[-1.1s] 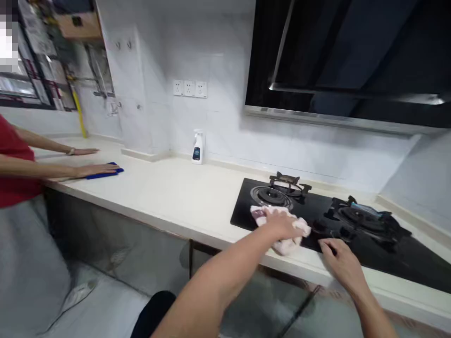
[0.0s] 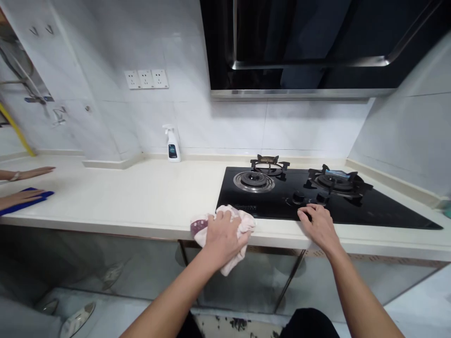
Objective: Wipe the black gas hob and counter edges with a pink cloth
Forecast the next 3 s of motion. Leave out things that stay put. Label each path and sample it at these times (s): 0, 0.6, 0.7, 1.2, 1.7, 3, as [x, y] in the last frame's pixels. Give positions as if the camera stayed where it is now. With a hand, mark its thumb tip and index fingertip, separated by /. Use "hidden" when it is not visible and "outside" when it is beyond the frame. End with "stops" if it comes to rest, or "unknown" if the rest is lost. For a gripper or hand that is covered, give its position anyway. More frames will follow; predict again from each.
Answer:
pink cloth with purple stripe: [225, 237] [271, 235] [262, 236] [262, 231] [376, 236] [398, 214]
left hand: [248, 231]/[239, 224] [296, 241]/[287, 218] [288, 233]/[290, 219] [229, 207]/[230, 205] [232, 215]/[232, 208] [230, 217]/[229, 208]
right hand: [300, 212]/[298, 212] [301, 213]/[294, 206] [277, 220]/[273, 208] [248, 235]/[246, 222] [359, 217]/[362, 211] [373, 198]/[384, 201]

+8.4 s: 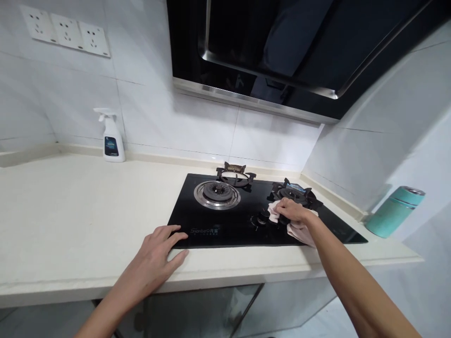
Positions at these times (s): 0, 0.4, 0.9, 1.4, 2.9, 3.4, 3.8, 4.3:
pink cloth with purple stripe: [293, 221] [292, 220] [304, 249] [286, 255] [216, 253] [286, 260] [355, 249] [293, 252]
right hand: [276, 211]/[279, 216] [277, 209]/[278, 215] [293, 229]/[294, 231] [269, 230]/[274, 233] [186, 253]/[193, 230] [297, 254]/[291, 242] [352, 233]/[350, 233] [280, 243]/[283, 237]

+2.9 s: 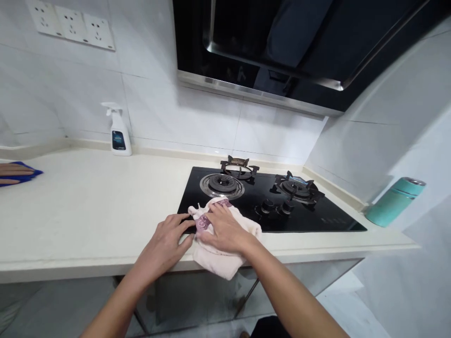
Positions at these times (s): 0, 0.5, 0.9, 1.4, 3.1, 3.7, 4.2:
pink cloth with purple stripe: [223, 238] [288, 244] [352, 235] [293, 238] hidden [208, 249] [206, 255]
left hand: [191, 235]/[198, 225] [193, 235]/[195, 225] [194, 236]/[195, 225] [197, 237]/[196, 223] [194, 234]/[194, 224] [191, 230]/[191, 214] [219, 266]/[216, 228]
right hand: [196, 237]/[200, 218] [298, 238]/[292, 228] [350, 221]/[349, 221] [282, 230]/[284, 224] unknown

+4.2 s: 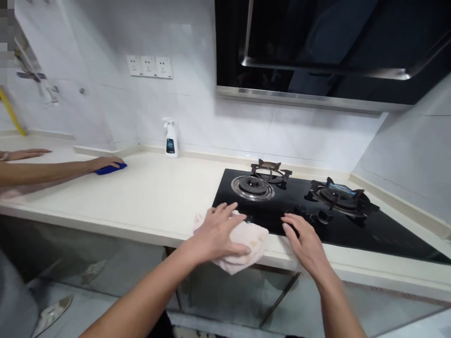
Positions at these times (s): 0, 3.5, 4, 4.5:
pink cloth with purple stripe: [235, 242] [204, 204] [229, 173] [226, 179]
left hand: [246, 254]/[245, 221] [213, 199]/[216, 194] [232, 163]/[232, 167] [238, 176]/[234, 173]

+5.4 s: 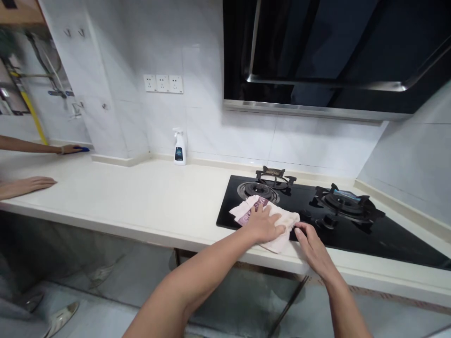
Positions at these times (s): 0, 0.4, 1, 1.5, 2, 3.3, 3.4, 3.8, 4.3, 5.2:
pink cloth with purple stripe: [266, 223] [266, 232] [275, 223] [283, 210] [263, 229] [276, 247] [303, 252] [397, 260] [404, 268] [332, 257]
left hand: [288, 228]/[280, 216] [262, 243]/[262, 223] [227, 228]/[224, 213] [228, 229]/[223, 213] [227, 226]/[223, 211] stops
right hand: [297, 229]/[294, 225] [292, 231]/[294, 231] [257, 219]/[256, 209] [263, 201]/[271, 197] [244, 225]/[247, 215] [262, 251]/[263, 240] [289, 249]/[288, 240] [394, 255]/[396, 256] [402, 263]/[400, 260] [328, 241]/[326, 239]

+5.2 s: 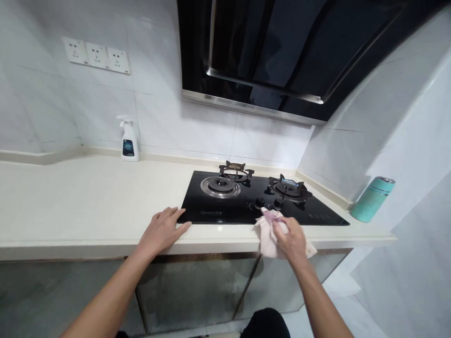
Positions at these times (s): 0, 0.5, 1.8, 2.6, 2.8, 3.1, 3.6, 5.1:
pink cloth with purple stripe: [279, 234] [296, 225] [280, 233] [353, 239] [333, 240] [275, 238] [239, 242] [134, 253]
left hand: [187, 222]/[184, 211] [189, 221]/[185, 210] [185, 219]/[182, 209] [186, 220]/[185, 210] [189, 218]/[185, 209] [189, 219]/[184, 210] [190, 220]/[190, 207] [154, 268]/[158, 230]
right hand: [276, 222]/[275, 221] [284, 214]/[287, 211] [277, 250]/[274, 232] [347, 231]/[349, 229] [325, 232]/[321, 229] [252, 245]/[262, 232] [235, 232]/[233, 223] [264, 220]/[264, 217]

